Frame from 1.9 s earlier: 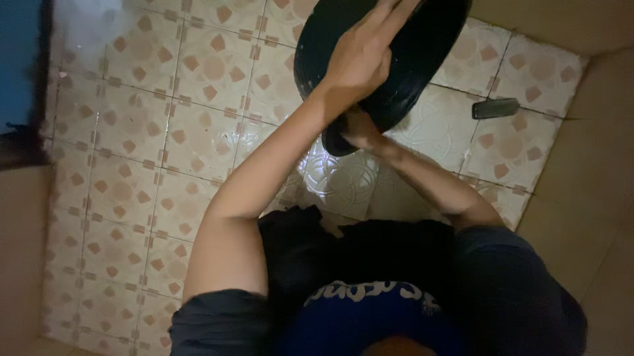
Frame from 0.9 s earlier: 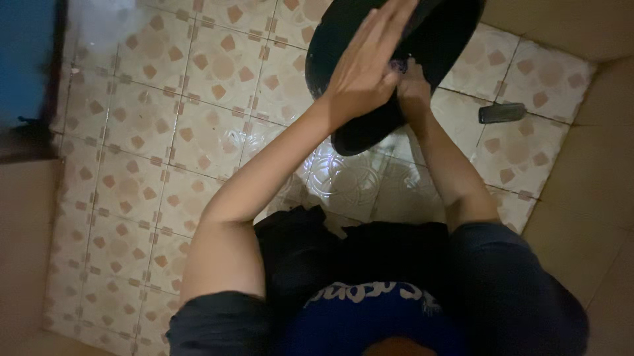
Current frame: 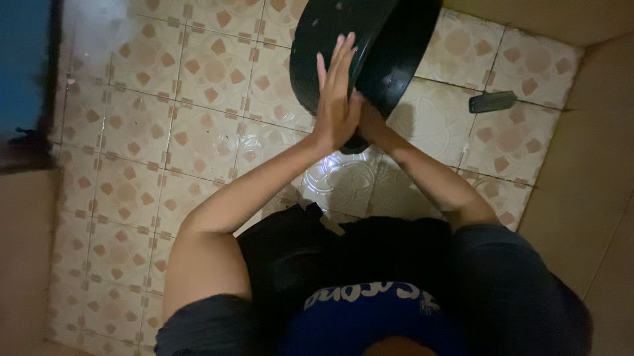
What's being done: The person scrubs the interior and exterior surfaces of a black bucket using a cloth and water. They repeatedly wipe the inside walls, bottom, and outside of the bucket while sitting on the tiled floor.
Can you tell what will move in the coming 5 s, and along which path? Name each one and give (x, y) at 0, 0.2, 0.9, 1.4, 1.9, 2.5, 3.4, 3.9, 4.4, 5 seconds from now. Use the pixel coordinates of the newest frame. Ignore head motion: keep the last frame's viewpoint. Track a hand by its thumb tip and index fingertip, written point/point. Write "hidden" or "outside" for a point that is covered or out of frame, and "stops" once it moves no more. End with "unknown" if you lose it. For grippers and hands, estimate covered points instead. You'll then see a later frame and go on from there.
black plastic bucket: (365, 53) (359, 59) (358, 59) (366, 59) (370, 56) (374, 57) (379, 57) (349, 65) stops
purple patterned cloth: hidden hidden hidden (335, 135) hidden hidden (364, 96) (347, 115) (330, 133) (328, 132)
left hand: (351, 90)/(352, 47) (354, 76)/(357, 23) (348, 62)/(362, 7) (349, 65)/(372, 12) (351, 65)/(374, 17) (355, 69)/(378, 23) (342, 103)/(346, 59) (343, 46)/outside (342, 42)/(361, 1) (341, 43)/outside
right hand: (345, 104)/(337, 101) (341, 122)/(336, 110) (343, 117)/(341, 111) (333, 131)/(329, 122) (325, 109)/(323, 103) (333, 102)/(335, 93) (355, 104)/(354, 85) (345, 119)/(338, 101) (327, 131)/(326, 119) (322, 128)/(317, 115)

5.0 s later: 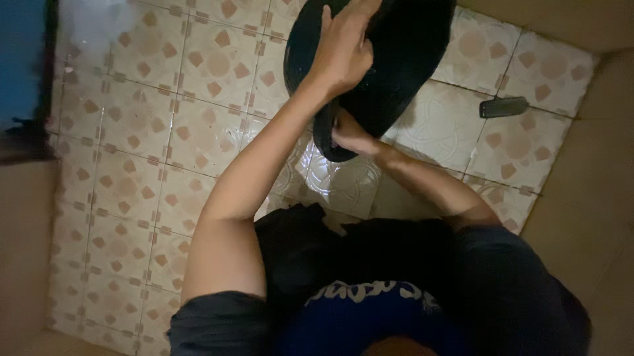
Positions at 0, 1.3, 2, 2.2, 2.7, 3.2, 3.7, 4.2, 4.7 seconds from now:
black plastic bucket: (369, 59) (423, 85) (398, 94) (400, 97) (403, 99) (401, 80) (416, 85) (394, 91) (394, 95)
purple patterned cloth: (336, 129) (426, 11) (352, 153) (375, 174) (434, 115) (476, 59) (550, 41) (466, 55) (395, 88)
left hand: (357, 37)/outside (348, 62)/(354, 7) (320, 93)/(320, 51) (318, 96)/(316, 57) (374, 175)/(373, 161) (397, 152)/(388, 135) (335, 52)/(337, 67) (310, 75)/(324, 94) (312, 77)/(315, 92)
right hand: (330, 123)/(326, 110) (428, 20)/outside (347, 159)/(340, 150) (380, 181)/(367, 173) (434, 112)/(418, 108) (494, 48)/(478, 47) (600, 18)/(578, 8) (476, 61)/(471, 47) (404, 96)/(395, 88)

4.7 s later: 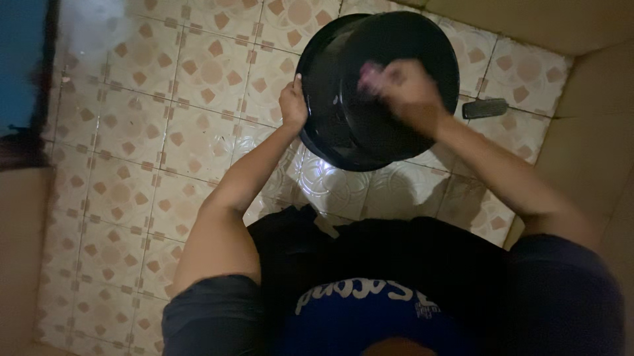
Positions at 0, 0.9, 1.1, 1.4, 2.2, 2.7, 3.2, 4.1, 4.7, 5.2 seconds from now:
black plastic bucket: (376, 91) (377, 88) (375, 91) (376, 89) (374, 92) (368, 92) stops
purple patterned cloth: (371, 79) (352, 73) (400, 28) (346, 82) (378, 85) (351, 136) (368, 138) (433, 79) (415, 73) (412, 53)
left hand: (297, 76)/(302, 91) (295, 74)/(299, 84) (296, 73)/(300, 83) (295, 71)/(298, 82) (295, 71)/(298, 82) (291, 75)/(294, 86) stops
right hand: (381, 86)/(372, 79) (363, 82)/(349, 60) (396, 25)/(394, 25) (355, 92)/(347, 73) (384, 97)/(383, 85) (354, 132)/(362, 126) (378, 130)/(386, 128) (429, 80)/(428, 71) (413, 76)/(413, 59) (405, 66)/(409, 55)

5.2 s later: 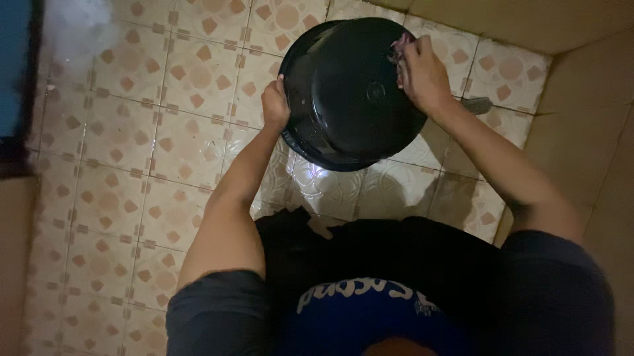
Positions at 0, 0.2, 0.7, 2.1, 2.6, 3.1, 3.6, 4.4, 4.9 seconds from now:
purple patterned cloth: (400, 55) (347, 99) (367, 63) (329, 130) (328, 131) (370, 66) (393, 54) (327, 100) (337, 56)
left hand: (279, 75)/(282, 88) (279, 75)/(282, 88) (279, 75)/(282, 87) (278, 78)/(281, 93) (288, 76)/(289, 79) (311, 68)/(305, 48) (312, 69)/(306, 48) (304, 68)/(304, 52) (305, 68)/(303, 53)
right hand: (394, 68)/(397, 57) (352, 112)/(343, 100) (370, 75)/(369, 60) (338, 138)/(320, 123) (340, 142)/(328, 129) (367, 77)/(365, 67) (390, 59)/(393, 49) (339, 106)/(331, 96) (346, 63)/(337, 55)

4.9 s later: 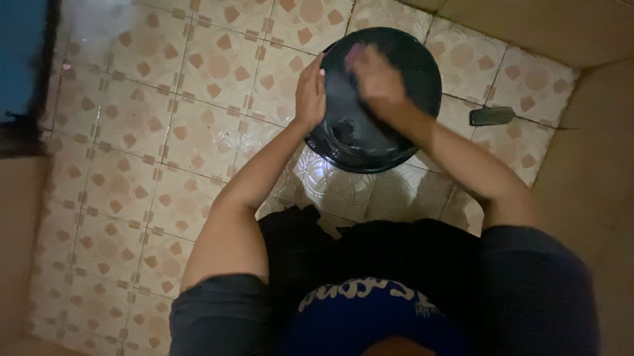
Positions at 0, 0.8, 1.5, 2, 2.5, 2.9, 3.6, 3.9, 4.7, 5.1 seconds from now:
black plastic bucket: (374, 99) (377, 99) (372, 98) (371, 99) (374, 100) (374, 101) (366, 103) (364, 103) (422, 82) (420, 77)
purple patterned cloth: (356, 59) (376, 117) (422, 68) (420, 63) (388, 83) (364, 120) (411, 66) (416, 68) (407, 74) (387, 92)
left hand: (322, 70)/(321, 54) (323, 71)/(323, 55) (320, 69)/(321, 53) (319, 70)/(320, 54) (319, 70)/(321, 55) (319, 71)/(321, 56) (296, 105)/(292, 108) (298, 105)/(296, 113) (354, 51)/(348, 62) (368, 41)/(355, 53)
right hand: (364, 67)/(356, 58) (377, 112)/(380, 115) (423, 77)/(426, 69) (413, 72)/(416, 66) (388, 95)/(386, 85) (375, 121)/(367, 111) (414, 80)/(411, 60) (423, 80)/(420, 63) (429, 79)/(417, 58) (394, 100)/(395, 88)

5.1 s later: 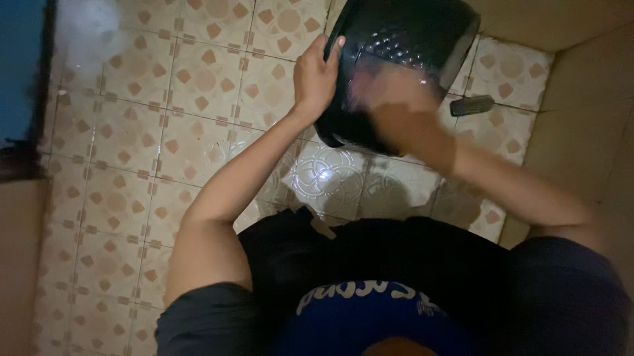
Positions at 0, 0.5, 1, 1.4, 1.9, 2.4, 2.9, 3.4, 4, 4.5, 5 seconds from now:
black plastic bucket: (394, 71) (394, 71) (397, 81) (392, 84) (405, 91) (389, 100) (376, 100) (367, 97) (381, 92) (379, 96) (381, 84)
purple patterned cloth: (362, 87) (390, 51) (434, 19) (409, 48) (362, 75) (434, 43) (384, 77) (405, 49) (428, 44) (421, 50) (366, 79)
left hand: (340, 40)/(330, 52) (330, 46)/(327, 59) (341, 58)/(336, 71) (336, 61)/(331, 68) (344, 78)/(337, 75) (318, 84)/(312, 88) (365, 68)/(357, 61) (323, 53)/(321, 66) (345, 55)/(336, 54) (358, 63)/(340, 70) (360, 60)/(337, 66)
right hand: (369, 94)/(370, 82) (388, 68)/(387, 61) (432, 8)/(422, 8) (411, 51)/(411, 32) (377, 84)/(360, 54) (439, 50)/(437, 21) (398, 81)/(387, 50) (412, 57)/(409, 22) (432, 53)/(434, 28) (417, 59)/(414, 21) (392, 84)/(388, 65)

